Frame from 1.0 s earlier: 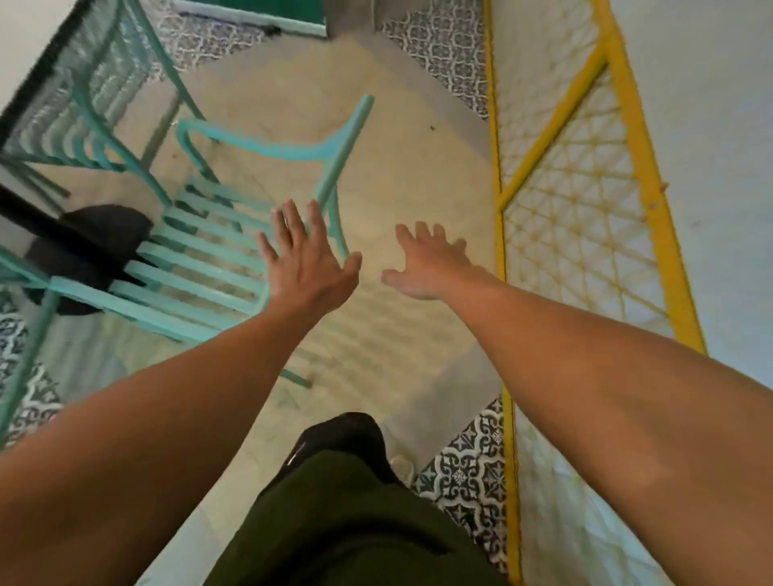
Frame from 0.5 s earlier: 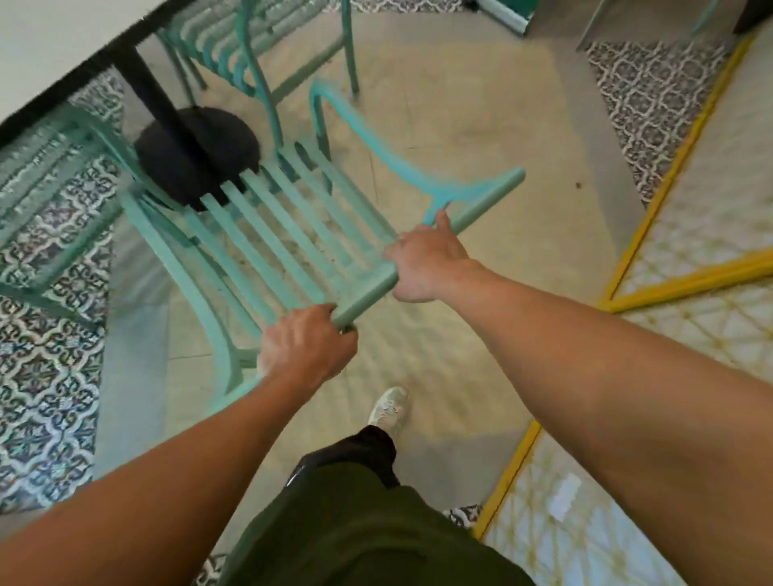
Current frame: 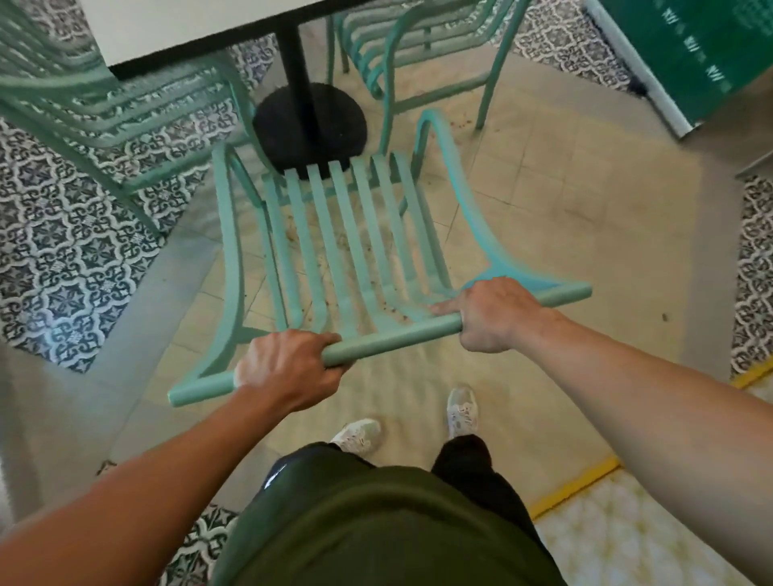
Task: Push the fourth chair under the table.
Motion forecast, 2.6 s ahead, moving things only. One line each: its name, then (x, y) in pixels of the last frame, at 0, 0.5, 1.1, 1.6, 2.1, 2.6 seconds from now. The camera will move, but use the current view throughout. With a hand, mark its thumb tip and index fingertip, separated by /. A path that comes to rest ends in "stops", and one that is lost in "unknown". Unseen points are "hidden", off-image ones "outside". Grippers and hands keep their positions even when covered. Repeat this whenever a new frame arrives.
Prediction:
mint green slatted armchair: (350, 260) (414, 231) (393, 185) (381, 169) (360, 139) (348, 149)
left hand: (355, 355)/(342, 329) (400, 308)/(357, 313) (390, 244)/(347, 256) (378, 230)/(334, 243) (354, 189)/(315, 196) (355, 231)/(298, 185)
right hand: (465, 325)/(425, 302) (492, 276)/(486, 271) (469, 212)/(463, 209) (456, 198)/(448, 196) (431, 159)/(426, 153) (435, 179)/(447, 101)

